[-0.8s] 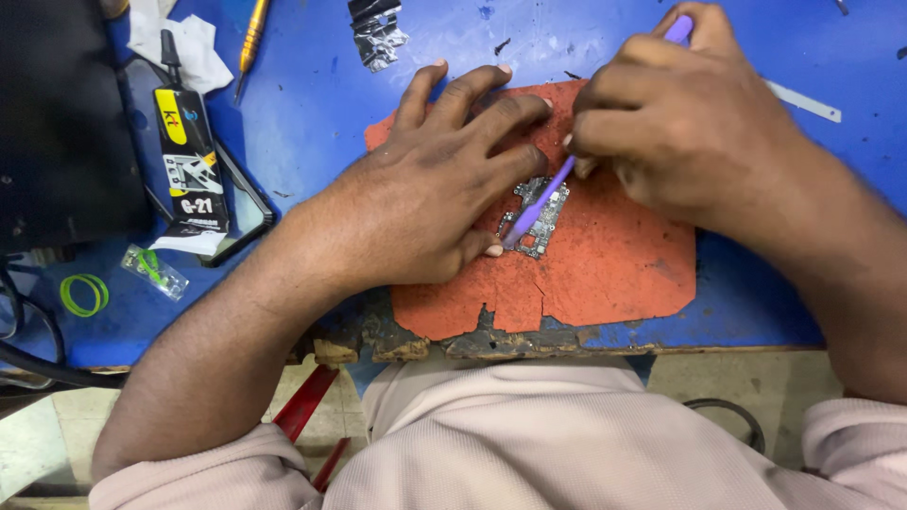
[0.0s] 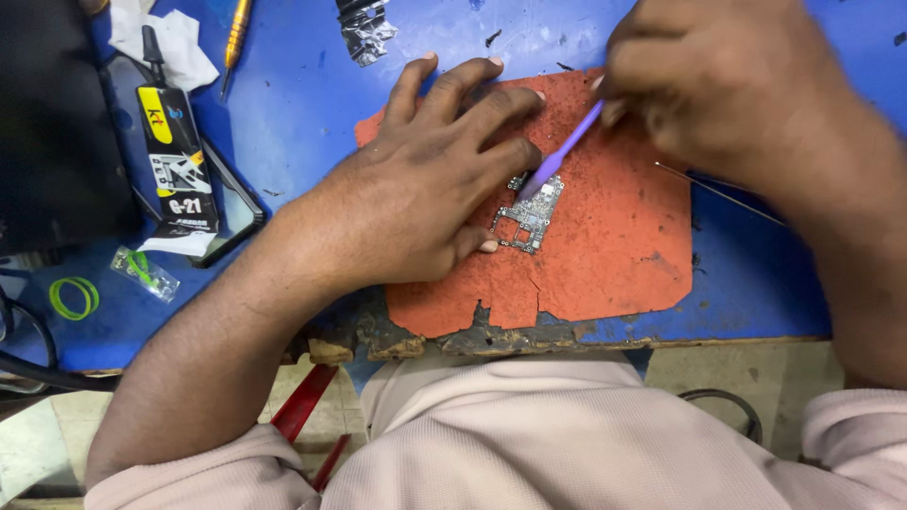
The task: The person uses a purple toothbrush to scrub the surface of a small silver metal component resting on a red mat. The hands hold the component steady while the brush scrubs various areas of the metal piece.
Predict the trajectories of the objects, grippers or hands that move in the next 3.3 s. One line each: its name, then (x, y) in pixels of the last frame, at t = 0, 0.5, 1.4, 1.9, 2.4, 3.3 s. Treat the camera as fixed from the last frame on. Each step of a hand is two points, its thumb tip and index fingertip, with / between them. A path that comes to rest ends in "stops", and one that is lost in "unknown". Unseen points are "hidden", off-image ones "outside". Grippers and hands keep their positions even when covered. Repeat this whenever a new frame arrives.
purple toothbrush: (588, 122) (567, 161) (564, 158) (593, 124) (570, 168) (572, 170)
right hand: (615, 117)/(611, 111) (622, 135)/(605, 139) (611, 133)/(606, 135) (631, 120)/(622, 108) (628, 144)/(606, 141) (626, 149)/(607, 139)

